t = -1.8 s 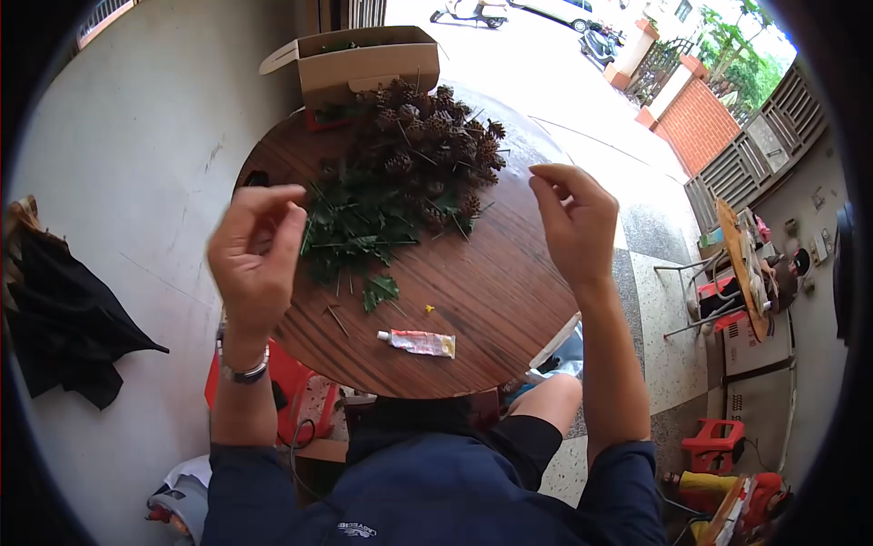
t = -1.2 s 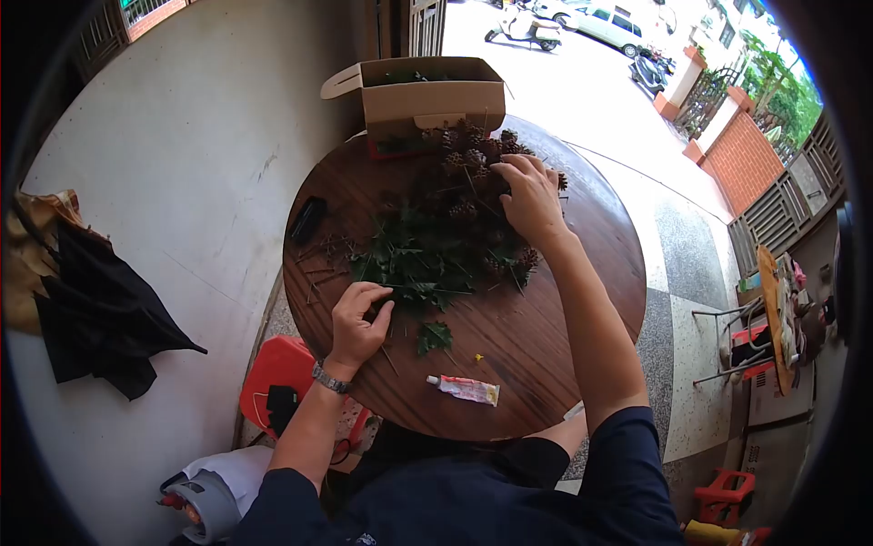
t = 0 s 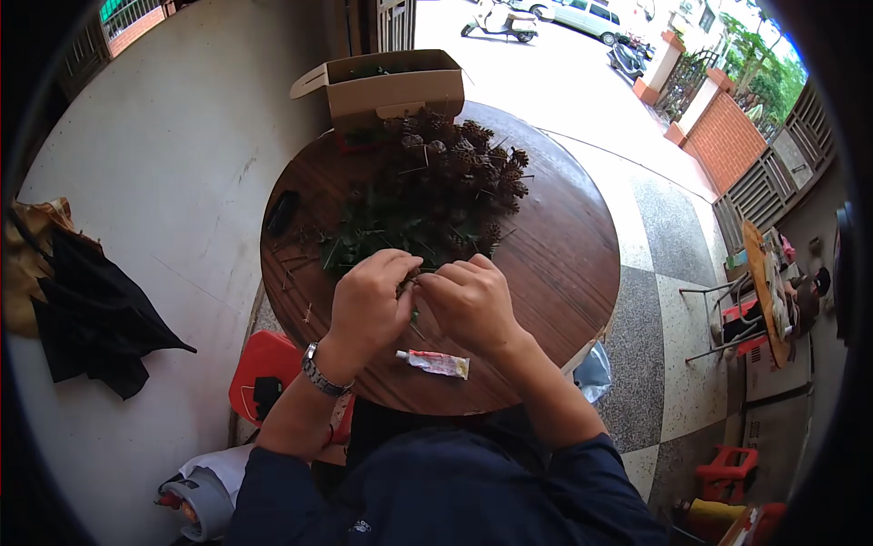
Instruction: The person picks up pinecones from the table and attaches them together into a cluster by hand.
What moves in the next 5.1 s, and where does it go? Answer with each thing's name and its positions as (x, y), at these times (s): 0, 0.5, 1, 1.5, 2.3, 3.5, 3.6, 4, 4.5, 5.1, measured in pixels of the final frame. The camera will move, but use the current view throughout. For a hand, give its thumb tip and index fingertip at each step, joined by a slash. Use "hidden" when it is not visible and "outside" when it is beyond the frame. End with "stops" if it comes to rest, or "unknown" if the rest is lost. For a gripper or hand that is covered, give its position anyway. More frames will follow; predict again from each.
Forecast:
bunch of brown pinecones: (408, 281) (378, 280) (393, 256) (487, 225) (379, 346) (393, 448) (352, 449) (245, 450) (319, 463) (432, 465)
black cable: (316, 449) (316, 449) (316, 449) (316, 449) (316, 449) (316, 449) (316, 449) (316, 449) (307, 452) (267, 467)
left hand: (412, 284)/(417, 260) (363, 258)/(377, 246) (379, 233)/(392, 225) (468, 197)/(470, 183) (381, 355)/(374, 322) (387, 461)/(395, 425) (348, 455)/(356, 421) (232, 444)/(237, 444) (335, 485)/(334, 479) (425, 478)/(436, 459)
right hand: (425, 295)/(429, 293) (450, 179)/(458, 148) (494, 123)/(499, 112) (508, 210)/(505, 195) (368, 368)/(382, 334) (394, 446)/(411, 417) (390, 456)/(403, 420) (373, 513)/(356, 493) (328, 534)/(324, 523) outside

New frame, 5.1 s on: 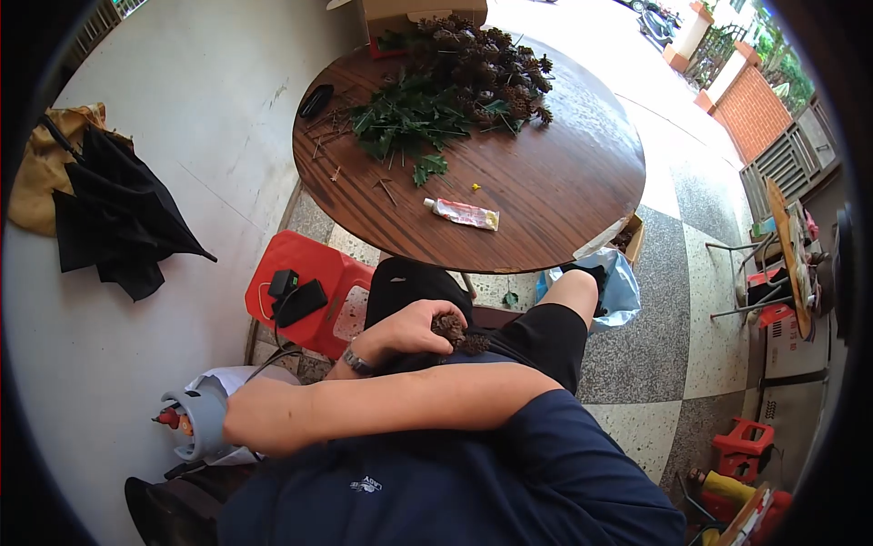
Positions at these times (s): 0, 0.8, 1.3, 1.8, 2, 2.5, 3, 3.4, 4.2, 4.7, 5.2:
bunch of brown pinecones: (457, 334) (502, 334) hidden hidden hidden hidden (474, 300) (460, 275) (391, 152) (456, 236) (475, 296)
black cable: (273, 360) (239, 379) (313, 350) stops
left hand: (448, 349)/(462, 328) (489, 348)/(513, 327) (477, 327)/(486, 314) (444, 301)/(440, 299) (435, 306)/(431, 309) (372, 278)/(369, 279) (444, 309)/(454, 305) (454, 329)/(478, 321) (354, 170)/(381, 111) (446, 236)/(457, 204) (496, 292)/(501, 286)
right hand: (257, 442)/(258, 438) (236, 427)/(251, 422) (300, 282)/(303, 262) (321, 272)/(319, 239) (311, 275)/(307, 241) (306, 273)/(307, 239) (296, 271)/(298, 257) (394, 322)/(373, 289) (507, 311)/(506, 302) (523, 261)/(550, 221) (499, 247)/(513, 251)

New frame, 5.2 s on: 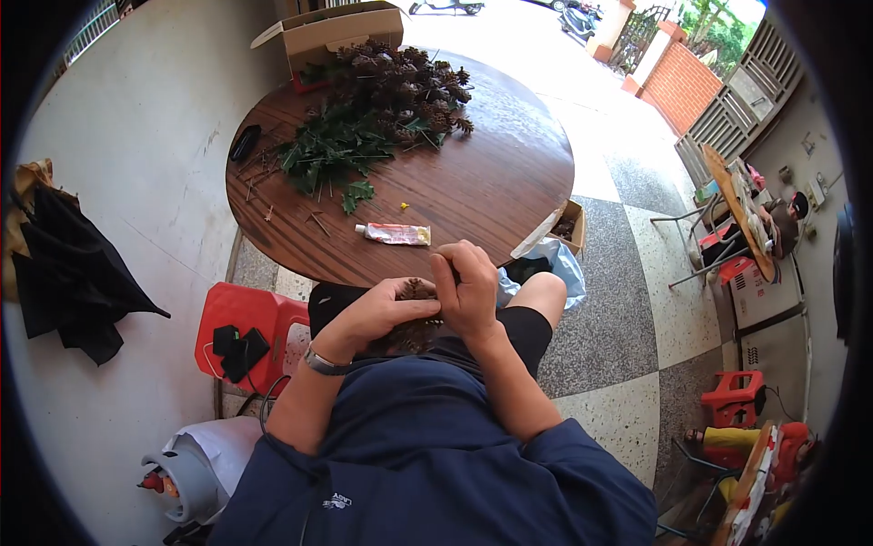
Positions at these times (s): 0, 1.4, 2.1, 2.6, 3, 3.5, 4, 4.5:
bunch of brown pinecones: (416, 311) (411, 323) (425, 327) (435, 335) (417, 354) (390, 300) (403, 306) (428, 327)
brown pinecone: hidden (485, 277) (474, 293) (472, 288) (470, 282) (479, 286) (448, 296) (475, 294)
left hand: (436, 303)/(440, 297) (406, 264)/(403, 293) (428, 283)/(436, 293) (451, 303)/(459, 308) (447, 313)/(437, 338) (372, 243)/(385, 256) (382, 261)/(394, 272) (441, 296)/(449, 301)
right hand: (430, 259)/(444, 261) (496, 248)/(493, 245) (456, 294)/(460, 285) (456, 284)/(464, 278) (458, 275)/(456, 266) (467, 277)/(465, 267) (425, 297)/(427, 289) (455, 282)/(457, 277)

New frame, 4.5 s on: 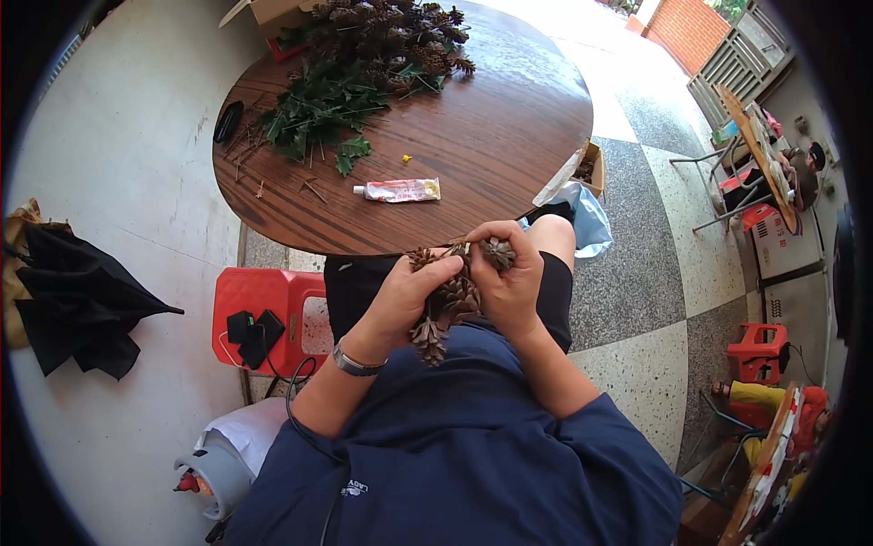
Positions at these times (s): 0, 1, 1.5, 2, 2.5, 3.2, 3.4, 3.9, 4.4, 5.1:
bunch of brown pinecones: (445, 298) (413, 333) (384, 279) (393, 250) (393, 286) (375, 280) (373, 260) (373, 259) (402, 271) (409, 261)
brown pinecone: (496, 254) (488, 271) (485, 136) (407, 134) stops
brown pinecone: hidden hidden (465, 154) (400, 116) stops
brown pinecone: hidden hidden hidden hidden (451, 246) (489, 165) (460, 113) (436, 107) stops
brown pinecone: hidden hidden hidden hidden hidden hidden hidden (394, 267) (428, 276) (477, 128)
left hand: (456, 260)/(467, 264) (449, 317)/(444, 330) (389, 227)/(399, 247) (374, 218)/(388, 224) (400, 230)/(424, 243) (374, 218)/(383, 231) (355, 211)/(368, 219) (377, 220)/(379, 224) (425, 255)/(429, 272) (443, 269)/(445, 271)
right hand: (472, 242)/(473, 236) (468, 281)/(477, 302) (469, 138)/(475, 151) (425, 144)/(446, 107) (466, 203)/(448, 227) (511, 132)/(487, 148) (454, 111)/(470, 101) (390, 267)/(403, 245) (430, 243)/(437, 266) (470, 110)/(479, 120)

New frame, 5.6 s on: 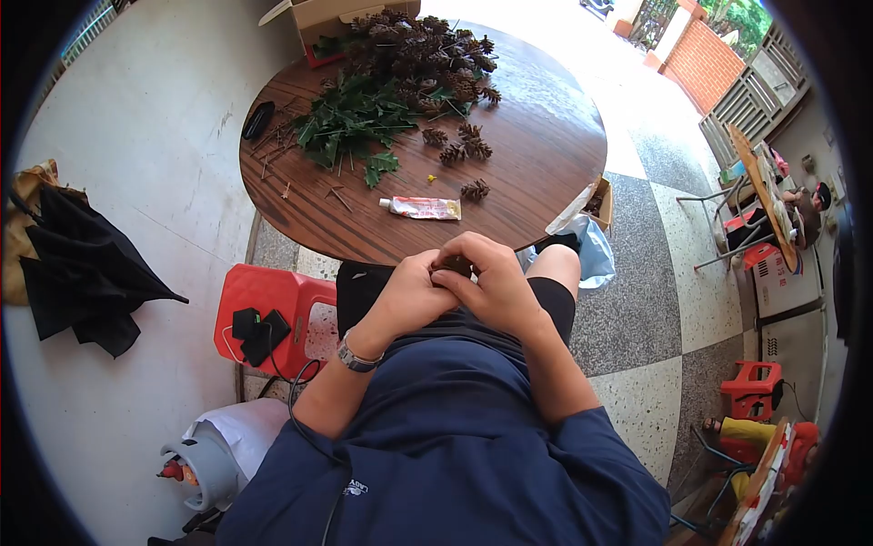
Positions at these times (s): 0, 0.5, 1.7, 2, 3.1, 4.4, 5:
bunch of brown pinecones: (449, 269) (448, 290) (398, 286) (398, 253) (403, 246) (424, 249) (453, 273)
brown pinecone: hidden (479, 261) (548, 208) (539, 185) (512, 132) stops
brown pinecone: hidden hidden hidden hidden (435, 256) (464, 159) (464, 159)
left hand: (466, 283)/(464, 275) (480, 286)/(479, 289) (399, 241)/(411, 270) (371, 211)/(393, 215) (418, 228)/(410, 219) (450, 261)/(444, 232) (479, 279)/(476, 247)
right hand: (441, 272)/(446, 251) (479, 244)/(490, 248) (543, 188)/(535, 181) (483, 145)/(494, 132) (439, 264)/(439, 245) (457, 218)/(462, 196) (470, 256)/(460, 258)

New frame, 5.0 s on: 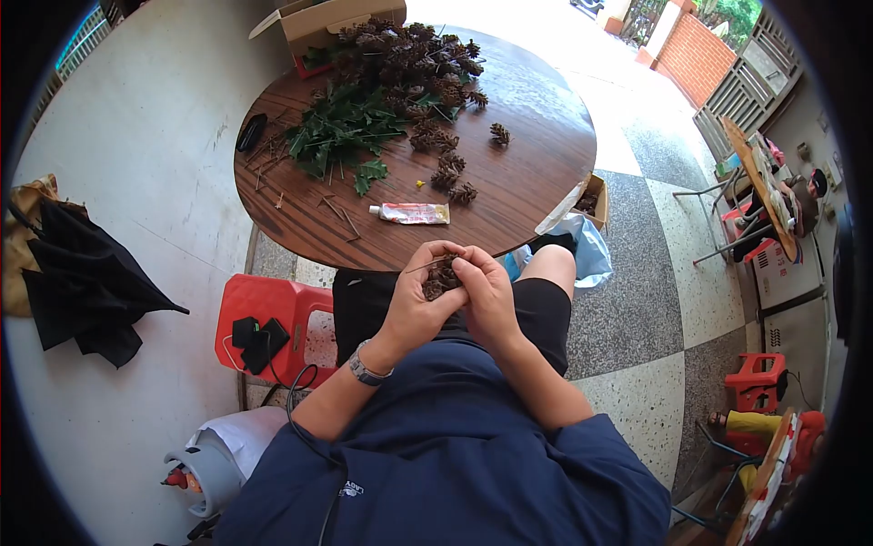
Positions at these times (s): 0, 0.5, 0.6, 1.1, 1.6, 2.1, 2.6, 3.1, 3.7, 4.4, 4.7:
bunch of brown pinecones: (441, 276) (440, 273) (445, 274) (452, 290) (440, 280) (429, 280) (410, 269) (393, 258) (413, 268) (431, 284) (413, 270)
brown pinecone: hidden hidden hidden (480, 270) (464, 264) (470, 259) (487, 242) (465, 137) (464, 152) stops
left hand: (466, 281)/(462, 250) (428, 248)/(450, 243) (426, 249)/(445, 246) (456, 279)/(449, 308) (437, 259)/(432, 292) (431, 249)/(423, 285) (421, 249)/(404, 291) (376, 223)/(403, 238) (396, 240)/(421, 233) (421, 247)/(430, 253) (396, 238)/(412, 249)
right hand: (457, 259)/(447, 262) (436, 274)/(443, 266) (441, 269)/(449, 263) (465, 266)/(472, 250) (463, 238)/(467, 222) (462, 230)/(462, 216) (484, 220)/(478, 208) (472, 135)/(479, 128) (431, 274)/(429, 247) (431, 273)/(447, 270) (416, 288)/(414, 262)

